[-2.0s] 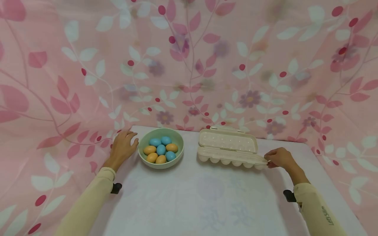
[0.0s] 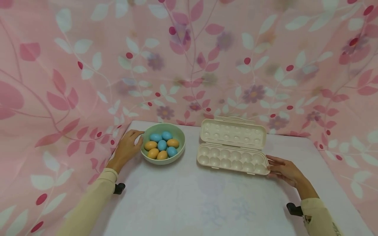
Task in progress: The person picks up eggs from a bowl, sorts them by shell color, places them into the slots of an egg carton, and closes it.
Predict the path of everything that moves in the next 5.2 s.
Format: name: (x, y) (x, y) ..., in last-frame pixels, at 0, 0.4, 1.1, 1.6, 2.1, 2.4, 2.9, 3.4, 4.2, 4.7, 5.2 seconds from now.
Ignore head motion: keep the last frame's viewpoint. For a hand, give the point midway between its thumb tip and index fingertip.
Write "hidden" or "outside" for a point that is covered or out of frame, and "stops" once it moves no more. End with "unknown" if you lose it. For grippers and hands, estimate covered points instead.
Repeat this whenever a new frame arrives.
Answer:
yellow egg: (173, 143) (173, 143) (176, 144) (177, 144) (177, 143) (176, 139) (180, 130) (196, 133) (208, 148) (207, 150) (206, 151)
left hand: (141, 136) (161, 137) (175, 145) (173, 144) (173, 144) (175, 141) (183, 130) (198, 132) (209, 148) (209, 150) (207, 150)

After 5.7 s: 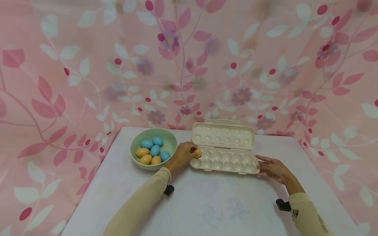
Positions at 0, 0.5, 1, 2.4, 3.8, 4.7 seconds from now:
yellow egg: (156, 160) (156, 160) (156, 160) (159, 158) (176, 141) (181, 143)
left hand: (197, 151) (194, 148) (174, 148) (158, 160) (178, 141) (183, 143)

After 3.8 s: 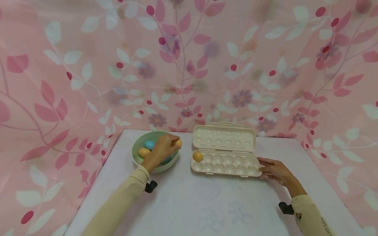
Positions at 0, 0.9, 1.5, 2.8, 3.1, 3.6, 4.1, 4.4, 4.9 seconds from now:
yellow egg: (177, 144) (183, 145) (195, 149) (210, 155) stops
left hand: (179, 143) (184, 145) (197, 148) (211, 156) (210, 157) (206, 158) (194, 145) (177, 143) (154, 151)

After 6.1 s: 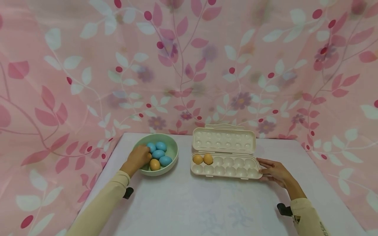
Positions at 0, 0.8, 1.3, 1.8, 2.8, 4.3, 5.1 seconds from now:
yellow egg: (148, 157) (150, 153) (156, 147) (164, 142) (187, 141) (216, 151) (221, 156)
left hand: (146, 157) (147, 155) (156, 148) (165, 143) (188, 142) (219, 153) (221, 161)

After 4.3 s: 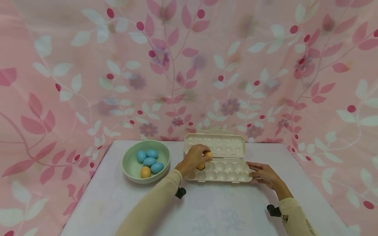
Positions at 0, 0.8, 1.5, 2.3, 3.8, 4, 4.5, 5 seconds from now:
yellow egg: (208, 155) (212, 160) (212, 164) stops
left hand: (210, 157) (212, 165) (212, 165) (208, 162) (156, 159) (150, 165) (146, 171) (146, 173)

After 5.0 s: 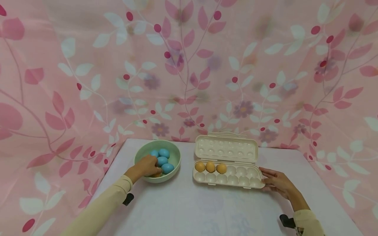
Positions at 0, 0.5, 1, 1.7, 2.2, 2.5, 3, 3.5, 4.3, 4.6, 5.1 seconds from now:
yellow egg: (157, 173) (158, 172) (157, 170) (159, 159) (167, 154) (172, 152) (182, 149) (191, 149) (203, 148) (209, 150) (219, 154)
left hand: (156, 172) (158, 175) (157, 174) (160, 160) (168, 156) (174, 154) (185, 152) (194, 150) (205, 149) (211, 151) (221, 154)

